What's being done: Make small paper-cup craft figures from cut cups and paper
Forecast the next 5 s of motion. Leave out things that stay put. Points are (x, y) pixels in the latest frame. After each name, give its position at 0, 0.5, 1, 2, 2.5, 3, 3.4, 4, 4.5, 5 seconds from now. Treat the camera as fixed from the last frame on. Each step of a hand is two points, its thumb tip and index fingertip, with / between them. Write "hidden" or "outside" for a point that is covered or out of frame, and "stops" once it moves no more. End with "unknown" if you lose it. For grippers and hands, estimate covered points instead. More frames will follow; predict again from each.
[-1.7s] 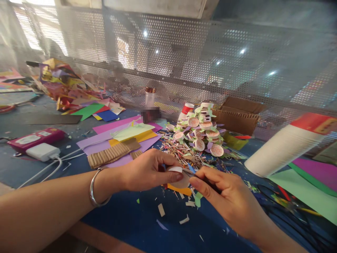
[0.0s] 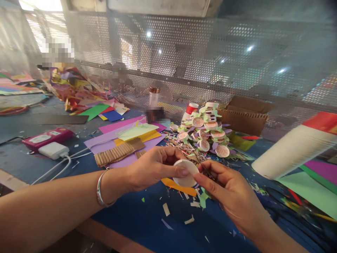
small dark thread snips: (207, 173) (207, 169) (210, 168) (211, 169) (205, 164) (207, 183) (207, 185) (207, 183) (208, 180) (208, 177)
white paper cup base: (185, 174) (191, 187) (194, 171) (192, 184) (183, 157) (182, 155) (185, 158) (185, 160) (182, 158) (184, 161)
left hand: (195, 174)/(186, 168) (198, 174)/(189, 179) (195, 179)/(184, 170) (193, 182)/(190, 174) (186, 176)/(191, 150) (185, 170)/(189, 147) (185, 173)/(192, 151) (185, 174)/(194, 153) (181, 171)/(190, 153) (173, 171)/(194, 157)
right hand: (192, 174)/(194, 175) (195, 174)/(197, 180) (197, 177)/(196, 172) (200, 174)/(197, 173) (205, 169)/(196, 165) (192, 181)/(190, 180) (192, 183)/(189, 181) (191, 181)/(191, 189) (193, 179)/(191, 182) (196, 178)/(192, 182)

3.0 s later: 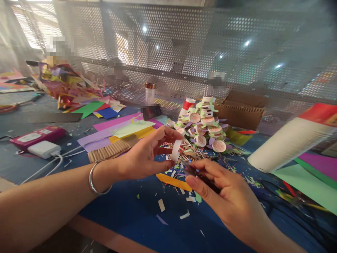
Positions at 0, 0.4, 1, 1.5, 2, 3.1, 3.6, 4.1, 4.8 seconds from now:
small dark thread snips: (201, 178) (201, 179) (201, 178) (203, 175) (202, 172) (208, 167) (205, 170) (201, 166) (204, 162)
white paper cup base: (176, 150) (179, 153) (179, 155) (177, 153) (178, 156) (181, 175) (183, 183) stops
left hand: (179, 165)/(183, 142) (179, 168)/(186, 146) (179, 169)/(188, 148) (175, 166)/(184, 148) (167, 167)/(189, 152) (183, 168)/(187, 176) (196, 178)/(191, 188) (198, 181)/(185, 189) (202, 183)/(186, 193)
right hand: (186, 176)/(185, 175) (186, 178)/(183, 176) (185, 176)/(186, 184) (188, 174)/(186, 177) (190, 173)/(187, 177) (190, 169)/(194, 168) (189, 170)/(193, 177) (184, 173)/(189, 176) (189, 171)/(193, 177)

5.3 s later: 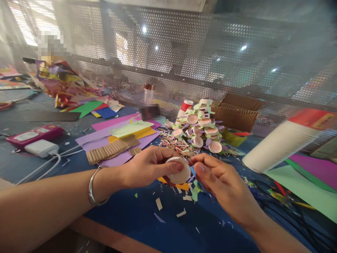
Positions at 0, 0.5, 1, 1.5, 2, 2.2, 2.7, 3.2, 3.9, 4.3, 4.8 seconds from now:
small dark thread snips: (198, 166) (196, 169) (200, 175) (199, 175) (203, 172) (207, 165) (205, 165) (199, 169) (172, 174) (149, 165) (185, 171)
white paper cup base: (178, 171) (178, 172) (178, 173) (178, 175) (174, 171) (175, 173) (169, 190) (170, 194) (152, 121) (147, 123) (165, 147)
white paper cup base: (140, 158) (140, 158) (140, 158) (140, 158) (140, 158) (140, 158) (140, 158) (140, 158) (140, 158) (139, 157) (173, 148)
left hand: (189, 167)/(184, 175) (185, 170)/(183, 178) (186, 177)/(182, 185) (187, 177)/(179, 185) (186, 171)/(180, 178) (185, 176)/(181, 170) (167, 159)/(168, 160) (167, 181)/(168, 181) (149, 121)/(151, 116) (148, 125)/(149, 116) (167, 151)/(174, 139)
right hand: (193, 165)/(188, 170) (188, 173)/(187, 175) (189, 177)/(190, 178) (191, 176)/(190, 178) (192, 169)/(194, 181) (195, 163)/(196, 170) (192, 164)/(196, 169) (183, 169)/(191, 175) (164, 175)/(166, 177) (151, 168)/(146, 165) (186, 164)/(176, 160)

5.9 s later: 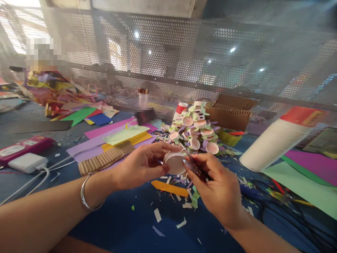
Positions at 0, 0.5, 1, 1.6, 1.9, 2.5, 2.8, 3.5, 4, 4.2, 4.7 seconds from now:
small dark thread snips: (198, 169) (201, 173) (203, 175) (201, 187) (199, 190) (199, 184) (203, 180) (196, 166) (194, 171) (193, 172) (195, 166)
white paper cup base: (174, 157) (176, 159) (176, 161) (178, 162) (176, 164) (174, 165) (174, 166) (174, 164) (171, 159) (171, 156) (173, 164)
white paper cup base: (176, 164) (176, 165) (174, 167) (177, 169) (174, 171) (169, 173) (171, 173) (169, 171) (164, 164) (164, 162) (174, 168)
left hand: (173, 170)/(181, 153) (174, 175)/(184, 158) (178, 171)/(185, 160) (173, 160)/(175, 162) (170, 163)/(167, 161) (172, 166)/(165, 166) (176, 191)/(167, 173) (176, 162)/(179, 159) (170, 147)/(176, 161) (171, 151)/(176, 155) (181, 188)/(179, 160)
right hand: (189, 168)/(188, 161) (192, 171)/(191, 166) (194, 173)/(193, 168) (200, 176)/(190, 172) (200, 180)/(189, 175) (198, 174)/(188, 172) (195, 175)/(193, 170) (182, 163)/(185, 163) (180, 169)/(180, 171) (179, 171)/(178, 172) (182, 166)/(184, 167)

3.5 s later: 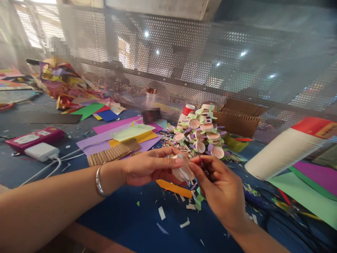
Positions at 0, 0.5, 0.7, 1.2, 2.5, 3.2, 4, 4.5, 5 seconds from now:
small dark thread snips: (204, 168) (201, 173) (201, 174) (203, 168) (193, 170) (193, 171) (195, 166) (195, 168) (199, 167)
white paper cup base: (183, 164) (180, 159) (180, 156) (182, 164) (176, 155) (176, 156) (175, 160) (176, 161) (170, 163)
white paper cup base: (182, 170) (177, 164) (177, 161) (185, 168) (172, 156) (172, 156) (173, 161) (174, 162) (169, 167)
left hand: (186, 162)/(187, 160) (179, 147)/(184, 161) (181, 151)/(184, 156) (188, 188)/(187, 161) (175, 166)/(176, 150) (172, 167)/(176, 152) (171, 169)/(180, 155) (171, 169)/(182, 156) (179, 171)/(175, 170)
right hand: (190, 164)/(192, 164) (187, 170)/(187, 171) (187, 171)/(185, 172) (190, 167)/(191, 168) (183, 171)/(184, 178) (183, 172)/(183, 179) (188, 167)/(187, 178) (188, 170)/(192, 184) (189, 170)/(193, 172)

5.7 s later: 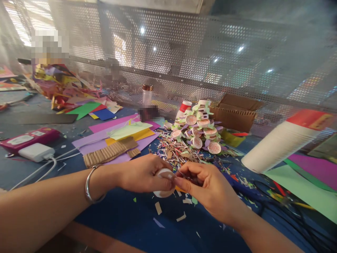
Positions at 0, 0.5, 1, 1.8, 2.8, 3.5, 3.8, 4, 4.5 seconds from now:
small dark thread snips: (187, 177) (183, 174) (183, 171) hidden (192, 170) (194, 175) (194, 173) (196, 172) (196, 166)
white paper cup base: (164, 181) (164, 188) (165, 189) (168, 165) (170, 167) (169, 169) (169, 168) (170, 167) (173, 171)
white paper cup base: (164, 183) (164, 189) (165, 191) (168, 166) (170, 169) (169, 171) (169, 170) (170, 169) (173, 172)
left hand: (172, 189)/(167, 191) (177, 196)/(167, 199) (178, 200)/(168, 199) (184, 167)/(174, 173) (183, 177)/(175, 179) (183, 179)/(176, 180) (183, 179)/(174, 180) (185, 182)/(173, 181) (187, 184)/(176, 182)
right hand: (170, 182)/(177, 187) (172, 181)/(181, 192) (174, 178)/(183, 189) (188, 160)/(184, 170) (180, 174)/(183, 175) (181, 177)/(185, 178) (182, 175)/(185, 178) (184, 171)/(187, 177) (189, 156)/(185, 168)

